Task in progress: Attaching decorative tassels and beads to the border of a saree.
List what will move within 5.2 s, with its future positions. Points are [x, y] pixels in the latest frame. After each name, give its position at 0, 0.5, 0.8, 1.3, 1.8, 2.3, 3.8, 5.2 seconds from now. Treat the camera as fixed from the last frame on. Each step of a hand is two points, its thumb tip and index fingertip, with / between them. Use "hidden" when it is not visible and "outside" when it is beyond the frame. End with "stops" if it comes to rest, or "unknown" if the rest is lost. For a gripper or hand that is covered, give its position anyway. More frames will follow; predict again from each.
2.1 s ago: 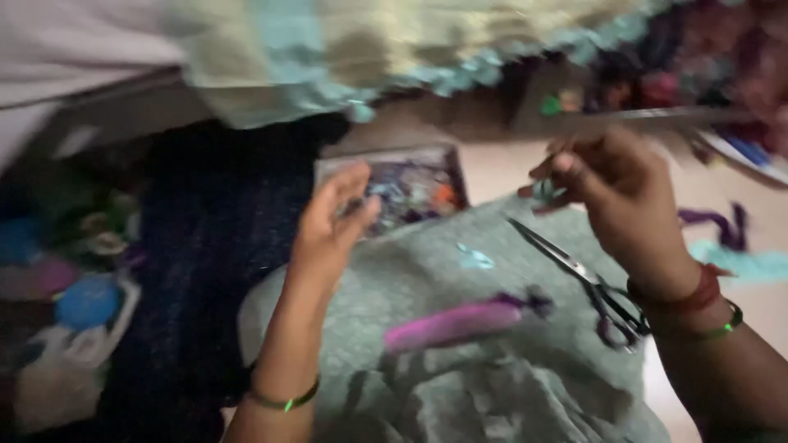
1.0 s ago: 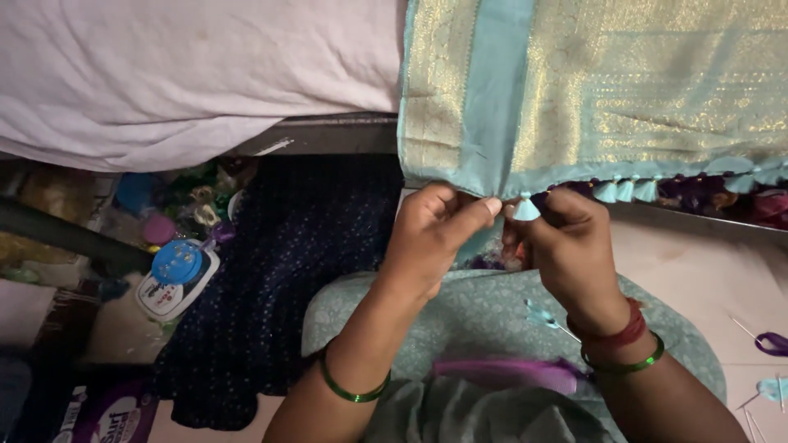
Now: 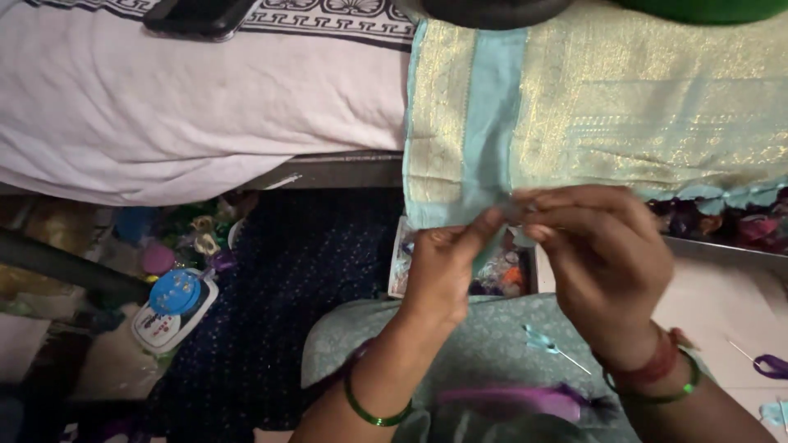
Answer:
turquoise silk thread bundle: [492, 250] [485, 249] [528, 180] [600, 154] [473, 235] [495, 238] [468, 244] [468, 234]
pink comb: [507, 400] [507, 400] [507, 400] [507, 400] [507, 400] [507, 400] [596, 231] [596, 253]
turquoise and gold saree: [585, 111] [583, 100] [573, 104] [573, 110] [567, 96] [563, 149] [589, 85] [593, 96]
left hand: [492, 216]/[500, 207] [480, 198]/[505, 197] [484, 196]/[503, 196] [482, 210]/[500, 217] [476, 226]/[490, 225] [490, 204]/[489, 211] [477, 187]/[485, 186] [474, 200]/[478, 194]
right hand: [527, 219]/[536, 215] [543, 177]/[550, 176] [673, 88]/[668, 97] unknown

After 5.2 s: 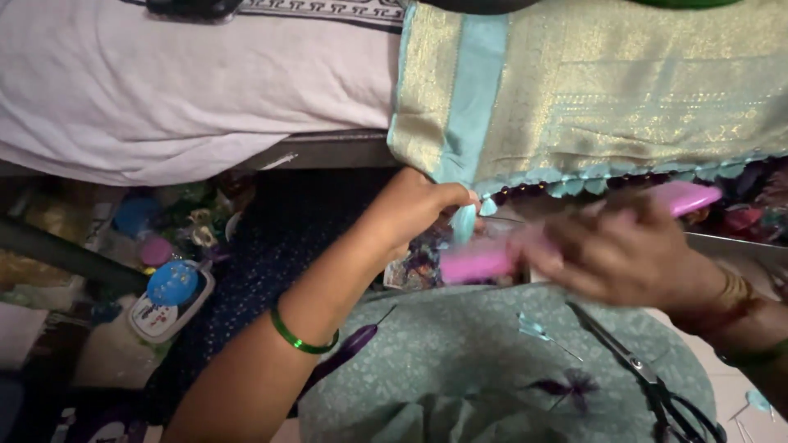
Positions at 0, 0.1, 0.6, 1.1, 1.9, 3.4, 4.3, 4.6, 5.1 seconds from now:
turquoise silk thread bundle: [463, 228] [459, 247] [459, 232] [473, 237] [488, 249] [455, 243] [479, 255] [473, 248] [475, 250]
pink comb: [579, 233] [574, 202] [547, 274] [616, 265] [459, 393] stops
turquoise and gold saree: [579, 94] [574, 88] [572, 88] [581, 97] [586, 94] [618, 101] [564, 103] stops
thin gold thread: hidden hidden hidden hidden hidden hidden [487, 238] [471, 229] [500, 253]
left hand: [468, 195]/[473, 189] [469, 195]/[473, 193] [468, 194]/[473, 193] [473, 203]/[478, 198] [487, 220]/[482, 207] [468, 214]/[466, 215] [472, 211]/[479, 213] [479, 208]/[482, 212] [464, 205]/[467, 207]
right hand: [534, 241]/[508, 234] [535, 231]/[506, 218] [544, 284]/[521, 268] [622, 243]/[634, 251] [489, 205]/[491, 222] outside [503, 255]/[505, 248] [505, 262]/[507, 260] [553, 275]/[550, 272]

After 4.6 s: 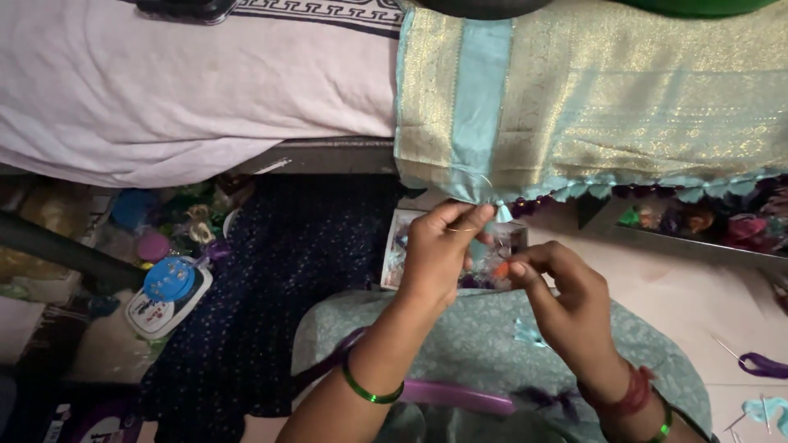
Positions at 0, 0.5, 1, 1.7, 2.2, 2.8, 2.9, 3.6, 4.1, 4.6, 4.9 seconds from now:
turquoise silk thread bundle: [479, 251] [481, 253] [474, 241] [482, 244] [477, 238] [480, 241] [485, 239] [471, 259] [454, 264] [462, 255] [466, 249]
turquoise and gold saree: [581, 105] [577, 105] [574, 111] [584, 112] [576, 109] [580, 107] [581, 107] [581, 110] [589, 105] [607, 102] [599, 100]
thin gold thread: [478, 231] [506, 257] [511, 272] [501, 265] [493, 258] [468, 251] [469, 252] [477, 253] hidden hidden hidden
left hand: [487, 210]/[490, 215] [471, 206]/[475, 209] [466, 201]/[469, 204] [480, 206]/[482, 212] [469, 204]/[473, 207] [479, 207]/[483, 217] [483, 210]/[489, 218] [483, 208]/[488, 215] [484, 229]/[482, 230] [470, 216]/[472, 205] [475, 222]/[472, 217]
right hand: [512, 267]/[513, 265] [560, 281]/[557, 278] [646, 323]/[645, 325] [566, 299]/[558, 265] [539, 290]/[531, 288] [648, 253]/[649, 245] [538, 265]/[531, 238] [484, 280]/[490, 245] [509, 204]/[494, 195] [477, 190]/[466, 178] [495, 197]/[485, 180]

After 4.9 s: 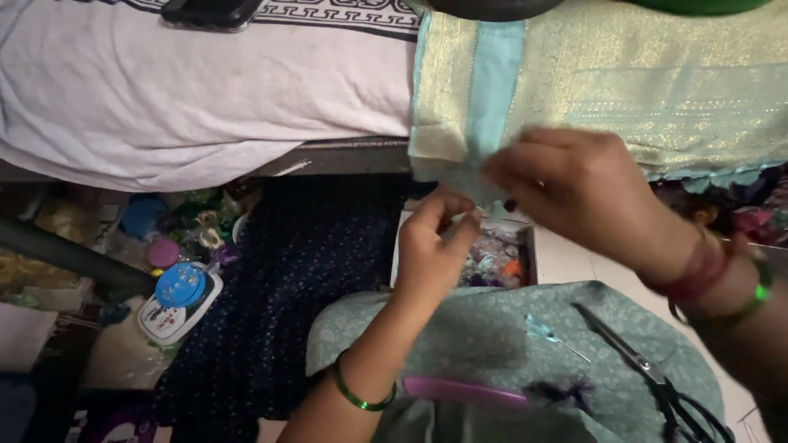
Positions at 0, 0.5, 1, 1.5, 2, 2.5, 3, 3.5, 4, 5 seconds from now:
turquoise silk thread bundle: [466, 242] [473, 232] [460, 225] [482, 229] [491, 240] [493, 221] [472, 241] [498, 250] [506, 251] [482, 245]
left hand: [473, 215]/[470, 210] [472, 221]/[467, 213] [476, 218]/[471, 208] [489, 222]/[480, 216] [486, 214]/[478, 207] [493, 227]/[487, 228] [494, 228]/[493, 218] [488, 222]/[484, 217] [498, 237]/[495, 232] [472, 218]/[474, 206]
right hand: [493, 189]/[482, 172] [535, 235]/[505, 228] [489, 195]/[478, 183] [507, 209]/[503, 211] [505, 211]/[504, 214] [503, 210]/[508, 207] [524, 227]/[508, 205] [513, 226]/[495, 204] [526, 194]/[526, 189] [519, 223]/[509, 207]

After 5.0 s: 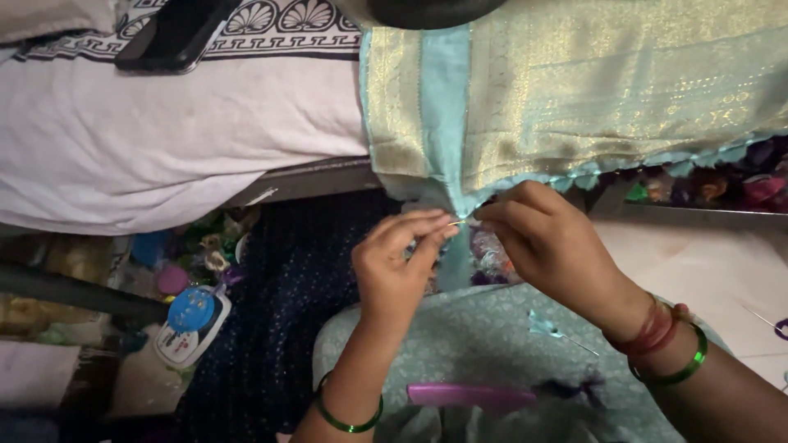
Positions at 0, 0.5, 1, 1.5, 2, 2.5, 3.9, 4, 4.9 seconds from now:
turquoise silk thread bundle: [458, 256] [482, 255] [476, 252] [470, 249] [485, 260] [472, 246] [443, 261] [441, 260] [431, 239]
black-handled scissors: hidden hidden hidden hidden hidden hidden [636, 349] [608, 336] [623, 293]
turquoise and gold saree: [560, 94] [562, 96] [562, 93] [555, 90] [571, 93] [567, 90] [540, 122] [531, 119] [517, 116]
thin gold thread: [461, 223] [467, 220] [474, 222] [480, 223] [487, 225] [464, 220] [434, 209] [427, 215] [604, 427]
left hand: [444, 229]/[444, 217] [454, 222]/[448, 224] [477, 233]/[475, 226] [458, 228]/[449, 221] [483, 230]/[478, 223] [448, 215]/[443, 221] [425, 224]/[424, 225] [420, 231]/[416, 235] [434, 212]/[439, 210]
right hand: [493, 230]/[480, 215] [511, 225]/[492, 208] [494, 221]/[486, 197] [476, 230]/[466, 211] [512, 221]/[510, 218] [503, 223]/[507, 220] [662, 392]/[657, 378] [636, 381]/[637, 370] [640, 352]/[653, 323]

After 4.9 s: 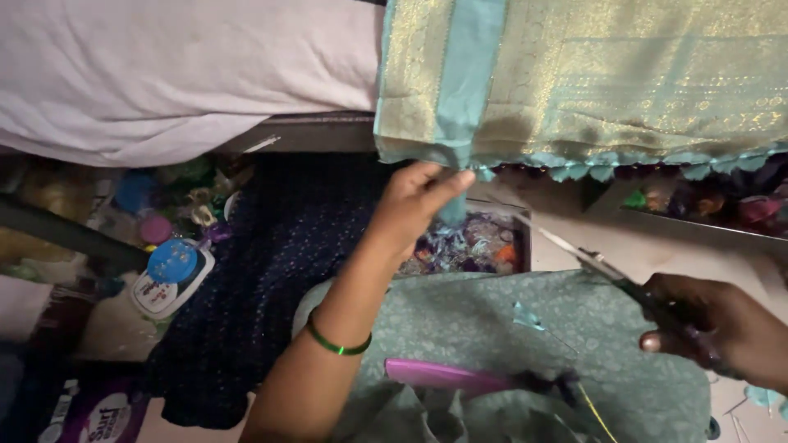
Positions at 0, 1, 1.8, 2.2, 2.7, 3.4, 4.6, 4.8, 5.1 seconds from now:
turquoise silk thread bundle: [454, 207] [463, 230] [487, 237] [497, 225] [480, 238] [475, 250] [443, 282] [432, 293] hidden
pink comb: [449, 377] [449, 377] [449, 377] [449, 377] [449, 377] [449, 377] [449, 377] [449, 377] [441, 356]
black-handled scissors: [630, 288] [585, 214] [597, 380] stops
left hand: [462, 179]/[465, 179] [467, 196]/[470, 196] [483, 203]/[500, 207] [480, 186]/[497, 189] [455, 233]/[445, 217] [452, 304]/[451, 291] [483, 286]/[483, 273] [435, 270]/[436, 264] [374, 262]/[376, 257]
right hand: [642, 345]/[658, 318] [611, 273]/[625, 239] [578, 353]/[562, 324] [542, 267]/[533, 257] [588, 261]/[574, 250] [504, 256]/[486, 240] [503, 282]/[494, 266] [475, 314]/[472, 300] [454, 367]/[442, 341]

